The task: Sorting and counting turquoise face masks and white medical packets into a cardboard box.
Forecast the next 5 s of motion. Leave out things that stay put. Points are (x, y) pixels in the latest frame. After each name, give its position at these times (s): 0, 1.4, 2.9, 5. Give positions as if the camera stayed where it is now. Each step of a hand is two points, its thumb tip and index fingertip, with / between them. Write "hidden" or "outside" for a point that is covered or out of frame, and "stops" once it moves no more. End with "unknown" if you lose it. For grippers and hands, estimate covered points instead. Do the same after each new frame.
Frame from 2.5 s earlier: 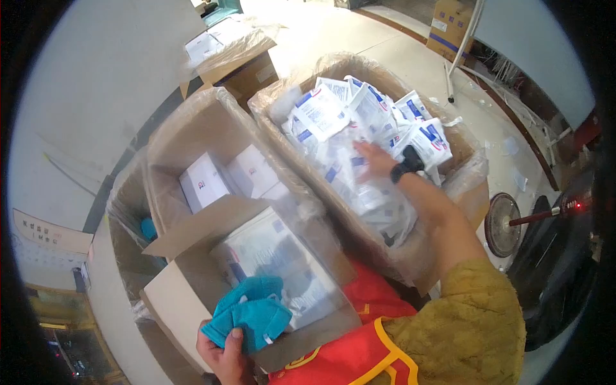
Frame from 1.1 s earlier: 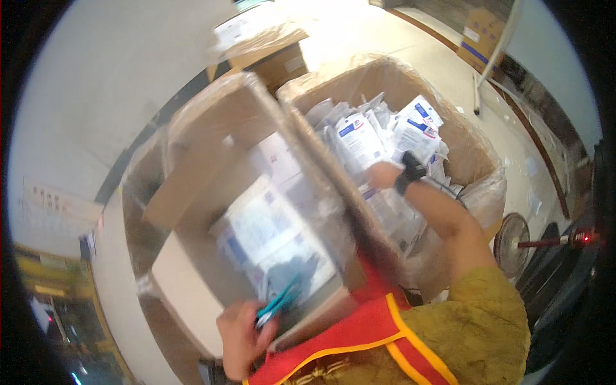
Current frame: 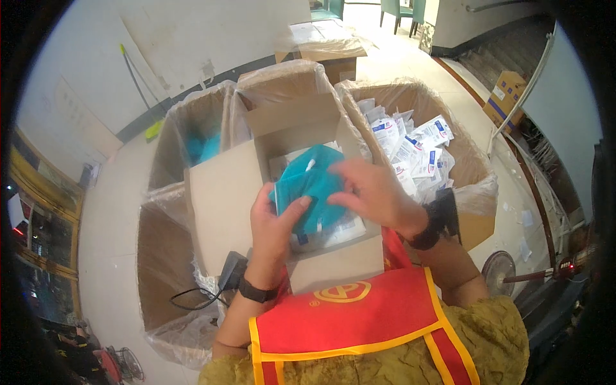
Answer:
stack of turquoise face masks: (310, 188) (276, 256) (292, 263) (270, 296)
white mask packet: hidden (300, 190) (306, 232) (313, 252)
left hand: (305, 197)/(296, 190) (228, 194)/(244, 211) (270, 192)/(273, 204) (286, 230)/(294, 215)
right hand: (338, 194)/(336, 174) (274, 168)/(277, 157) (319, 243)/(315, 237) (335, 224)/(334, 222)

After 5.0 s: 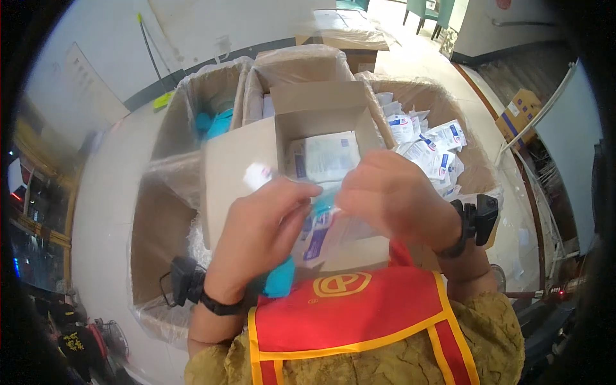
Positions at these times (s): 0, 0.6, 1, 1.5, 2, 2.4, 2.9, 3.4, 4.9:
stack of turquoise face masks: (279, 277) (286, 285) (287, 278) (278, 267) (281, 239) (291, 245) (277, 230) (287, 185) (213, 237)
white mask packet: (332, 234) (332, 248) (344, 218) (356, 211) (456, 139) (442, 142) stops
folded turquoise face masks: (324, 200) (331, 195) (335, 192) (302, 191) (306, 136) (336, 162) (316, 154) (302, 146) hidden
left hand: (303, 208)/(313, 193) (321, 235)/(327, 213) (308, 217)/(307, 198) (290, 209)/(288, 196) (283, 168)/(276, 166) (312, 179)/(297, 171) (281, 151)/(281, 144) (222, 110)/(244, 114) (159, 163)/(173, 186)
right hand: (355, 207)/(355, 205) (336, 223)/(331, 211) (383, 206)/(385, 165) (412, 190)/(411, 181) (482, 138)/(487, 126) (364, 156)/(359, 128) (373, 185)/(374, 175) (343, 153)/(342, 133) (317, 188)/(314, 185)

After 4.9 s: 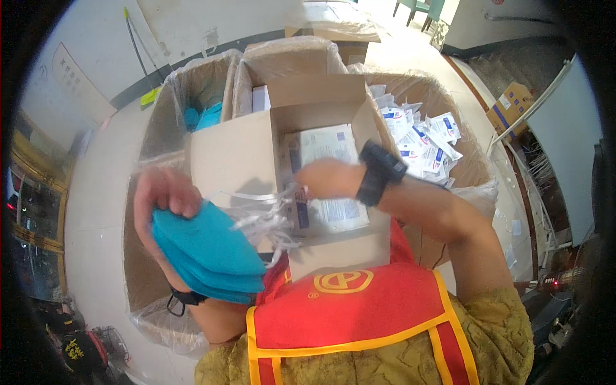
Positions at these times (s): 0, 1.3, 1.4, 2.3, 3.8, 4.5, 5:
stack of turquoise face masks: (207, 252) (286, 243) (295, 245) (317, 241) (260, 222) (290, 271) (293, 275)
white mask packet: (329, 207) (326, 198) (335, 201) (370, 190) (349, 213) (352, 213) (363, 232)
left hand: (142, 175)/(160, 199) (293, 188)/(290, 172) (300, 188)/(298, 182) (300, 173)/(304, 180) (245, 152)/(248, 158) (324, 229)/(327, 200) (324, 226)/(331, 223)
right hand: (310, 190)/(307, 186) (334, 184)/(326, 172) (333, 183)/(325, 171) (331, 202)/(330, 191) (377, 282)/(375, 277) (362, 193)/(365, 183) (345, 206)/(346, 196)

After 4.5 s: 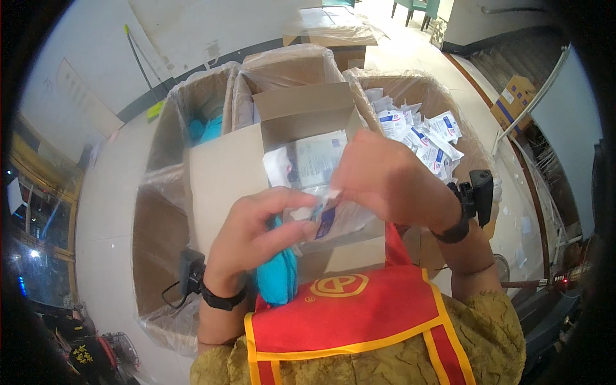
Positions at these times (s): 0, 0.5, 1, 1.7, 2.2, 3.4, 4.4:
stack of turquoise face masks: (276, 271) (279, 276) (292, 265) (292, 268) (289, 255) (294, 266) (295, 259)
white mask packet: (339, 218) (350, 237) (340, 174) (339, 193) (339, 194) (355, 217) (369, 212)
folded turquoise face masks: hidden hidden hidden (316, 205) (327, 188) (313, 214) (315, 199)
torn white wrapper strip: (278, 167) hidden hidden hidden (262, 163) (304, 169) (327, 172)
left hand: (309, 233)/(312, 205) (309, 230)/(317, 227) (302, 195)/(308, 200) (313, 206)/(312, 203) (292, 208)/(292, 194) (311, 226)/(302, 208) (306, 225)/(300, 211)
right hand: (343, 198)/(345, 188) (325, 211)/(327, 201) (322, 211)/(330, 191) (327, 206)/(333, 205) (357, 241)/(369, 238) (393, 219)/(399, 209) (395, 189)/(400, 194)

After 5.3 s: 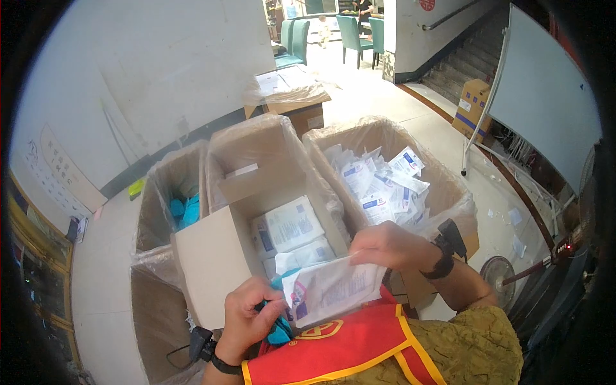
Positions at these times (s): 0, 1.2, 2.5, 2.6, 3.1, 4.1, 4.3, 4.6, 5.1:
stack of turquoise face masks: (278, 330) (263, 302) (255, 281) (248, 274) (247, 273) (287, 291) (256, 247) (244, 237) (225, 219)
white mask packet: (332, 289) (395, 181) (376, 200) stops
folded turquoise face masks: (284, 281) (281, 248) (258, 242) (267, 224) hidden hidden hidden hidden hidden
torn white wrapper strip: (294, 262) hidden hidden hidden hidden (213, 274) stops
left hand: (281, 303)/(277, 299) (256, 265)/(249, 264) (195, 228)/(204, 223) (197, 230)/(196, 222) (194, 224)/(217, 217) (277, 294)/(249, 260) (274, 290)/(257, 229) (272, 272)/(267, 236) (248, 249)/(233, 225)
right hand: (358, 260)/(357, 259) (412, 164)/(410, 153) (295, 238)/(271, 208) (302, 236)/(275, 207) (269, 276)/(244, 248) (313, 293)/(291, 259) (293, 249)/(255, 209) (276, 247)/(234, 196) (280, 245)/(260, 216)

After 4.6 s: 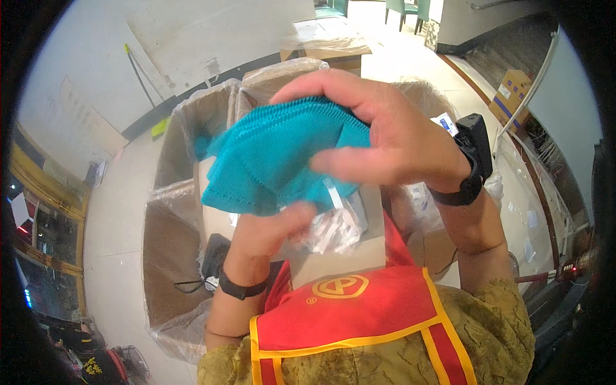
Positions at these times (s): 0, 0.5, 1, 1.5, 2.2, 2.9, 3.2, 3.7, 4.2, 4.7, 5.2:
stack of turquoise face masks: (284, 156) (261, 140) (210, 141) (221, 156) (322, 274) (328, 275) (326, 280) (286, 292) (230, 249) (276, 267) (306, 282)
left hand: (307, 202)/(305, 164) (282, 175)/(269, 149) (190, 167)/(222, 142) (184, 190)/(233, 155) (291, 282)/(314, 251) (297, 278)/(314, 248) (291, 279)/(309, 248) (272, 295)/(267, 262) (214, 253)/(210, 234) (255, 261)/(271, 246) (279, 268)/(306, 259)
right hand: (323, 166)/(284, 102) (317, 177)/(300, 143) (333, 215)/(328, 215) (322, 230)/(317, 234) (333, 230)/(324, 222) (344, 235)/(335, 226) (346, 240)/(352, 229) (404, 284)/(415, 266) (440, 279)/(447, 266) (359, 188)/(356, 203) (301, 243)/(294, 238)

